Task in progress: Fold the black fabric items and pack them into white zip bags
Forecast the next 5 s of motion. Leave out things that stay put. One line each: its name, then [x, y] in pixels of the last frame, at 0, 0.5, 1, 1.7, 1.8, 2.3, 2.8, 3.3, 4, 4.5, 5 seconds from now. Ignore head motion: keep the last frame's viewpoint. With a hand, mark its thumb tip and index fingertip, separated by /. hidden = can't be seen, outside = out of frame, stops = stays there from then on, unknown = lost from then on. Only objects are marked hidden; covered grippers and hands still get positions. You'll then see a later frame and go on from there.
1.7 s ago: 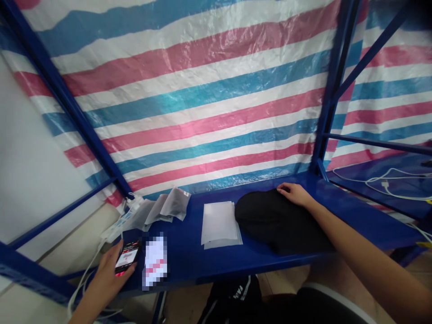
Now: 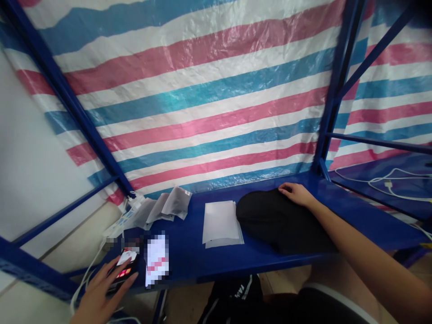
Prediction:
black smartphone: [126, 262] [126, 261] [133, 252] [127, 260] stops
frosted zip bag with label: [177, 203] [177, 203] [177, 203] [177, 203] [177, 203] [177, 203] [179, 202] [217, 193] [212, 194] [220, 191] [222, 191]
left hand: [132, 280]/[132, 266] [131, 267]/[120, 250] [138, 249]/[121, 236] [195, 248]/[196, 232] [207, 252]/[209, 234] [208, 241]/[212, 239] [172, 199]/[174, 200] [205, 201]/[210, 203] [231, 196]/[233, 197] [207, 196]/[210, 198] [211, 193]/[213, 193]
right hand: [280, 190]/[279, 191] [280, 190]/[279, 191] [280, 190]/[279, 192] [238, 244]/[228, 227] [235, 244]/[227, 230] [231, 236]/[229, 239] [227, 221]/[222, 219] [239, 193]/[235, 190] [234, 196]/[230, 197] [239, 189]/[238, 190] [231, 197]/[225, 188]

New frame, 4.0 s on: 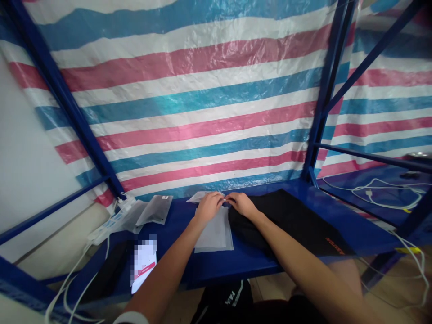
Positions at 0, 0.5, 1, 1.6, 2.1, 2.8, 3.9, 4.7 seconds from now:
frosted zip bag with label: [206, 197] [214, 195] [216, 195] [225, 194] [201, 217] [214, 226] [209, 230] [209, 230]
black fabric garment: hidden hidden [216, 198] [225, 192] [243, 189] [226, 194] [258, 224] [261, 220]
left hand: [224, 200]/[227, 201] [201, 200]/[204, 201] [205, 196]/[207, 196] [213, 197]/[215, 201] [187, 212]/[189, 225] [216, 217]/[213, 205] [213, 220]/[221, 203] [214, 218]/[218, 213]
right hand: [227, 200]/[224, 201] [233, 193]/[232, 195] [225, 201]/[219, 192] [225, 199]/[221, 194] [243, 189]/[241, 188] [236, 192]/[231, 192] [290, 227]/[284, 213] [269, 179]/[265, 178]

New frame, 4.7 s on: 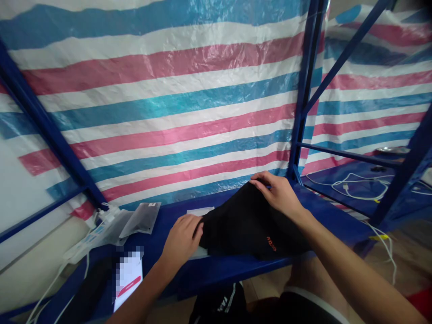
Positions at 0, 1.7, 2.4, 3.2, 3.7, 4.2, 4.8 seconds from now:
frosted zip bag with label: [142, 220] [159, 214] [203, 201] [198, 201] [199, 202] [202, 198] [188, 218]
black fabric garment: [248, 223] [274, 226] stops
black fabric garment: hidden hidden hidden [201, 203] [203, 201] [204, 194] [226, 184]
left hand: [202, 225]/[206, 220] [162, 215]/[156, 207] [204, 204]/[207, 200] [179, 207]/[184, 209] [193, 199]/[195, 199] [194, 199]/[197, 201] [178, 209]/[180, 212]
right hand: [253, 183]/[250, 181] [210, 204]/[209, 203] [214, 198]/[211, 199] [214, 201]/[211, 197] [210, 203]/[205, 195] [208, 203]/[204, 196] [226, 183]/[220, 183]

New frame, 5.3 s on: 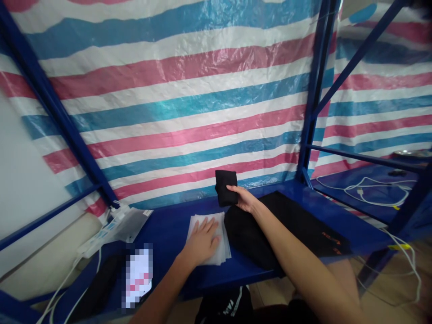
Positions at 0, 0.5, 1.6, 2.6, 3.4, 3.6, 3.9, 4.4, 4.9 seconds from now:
stack of white zip bags: [211, 243] [211, 243] [211, 243] [211, 243] [211, 243] [207, 237] [203, 246] [191, 212] [187, 230]
black fabric garment: [227, 187] [223, 190] [270, 228] [286, 214] [279, 228] stops
left hand: [218, 235]/[219, 222] [209, 214]/[207, 203] [207, 209]/[208, 200] [245, 188]/[244, 187] [203, 220]/[191, 210] [201, 231]/[188, 217] [200, 235]/[191, 219] [186, 212]/[182, 204] [180, 217]/[181, 213]
right hand: [227, 188]/[225, 187] [234, 179]/[222, 187] [289, 205]/[281, 196] [342, 155]/[341, 167] [246, 186]/[248, 188] [217, 212]/[218, 205] [217, 231]/[217, 221] [200, 197]/[199, 184] [211, 204]/[211, 189]

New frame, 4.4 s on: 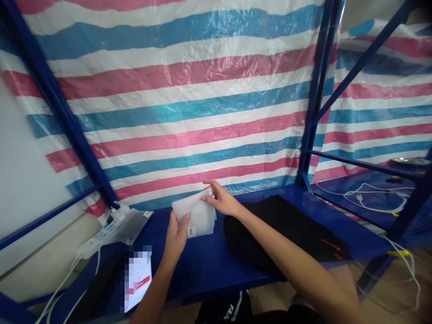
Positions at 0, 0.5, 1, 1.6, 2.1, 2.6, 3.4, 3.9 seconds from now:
stack of white zip bags: [195, 214] [189, 233] [191, 237] [191, 237] [195, 240] [202, 241] stops
frosted zip bag with label: [131, 227] [131, 227] [135, 220] [140, 221] [135, 215] [193, 206] [198, 210] [200, 207]
left hand: [188, 214]/[184, 206] [181, 220]/[182, 216] [150, 216]/[144, 215] [144, 222]/[139, 222] [149, 220]/[146, 218] [190, 215]/[198, 213] [197, 216]/[199, 216] [182, 213]/[183, 211]
right hand: [202, 200]/[202, 187] [212, 207]/[213, 191] [217, 212]/[217, 208] [214, 215]/[213, 209] [205, 227]/[199, 220] [203, 210]/[198, 196] [198, 217]/[195, 217] [218, 198]/[215, 198]

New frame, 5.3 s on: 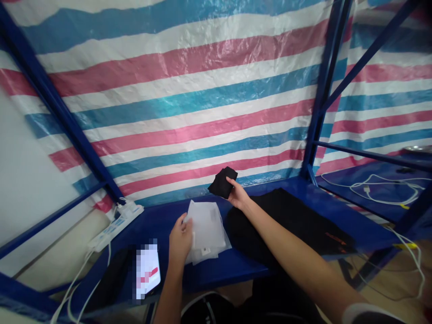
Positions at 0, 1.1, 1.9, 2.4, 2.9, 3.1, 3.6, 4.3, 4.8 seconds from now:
stack of white zip bags: [205, 248] [205, 248] [205, 248] [205, 248] [205, 248] [205, 248] [205, 248] [210, 237] [204, 215]
black fabric garment: [223, 183] [212, 189] [276, 227] [278, 227] [293, 221] [295, 214] [286, 219] [286, 226] [286, 226]
left hand: [191, 220]/[188, 216] [213, 206]/[202, 191] [244, 236]/[240, 217] [256, 237]/[259, 228] [251, 211]/[256, 199] [251, 194]/[247, 195] [235, 188]/[233, 203] [200, 225]/[188, 224] [194, 206]/[190, 202]
right hand: [227, 179]/[223, 178] [224, 177]/[210, 184] [315, 232]/[310, 214] [324, 226]/[314, 222] [329, 167]/[326, 167] [353, 152]/[346, 156] [286, 160]/[293, 170] [213, 215]/[218, 210] [206, 198]/[206, 193]

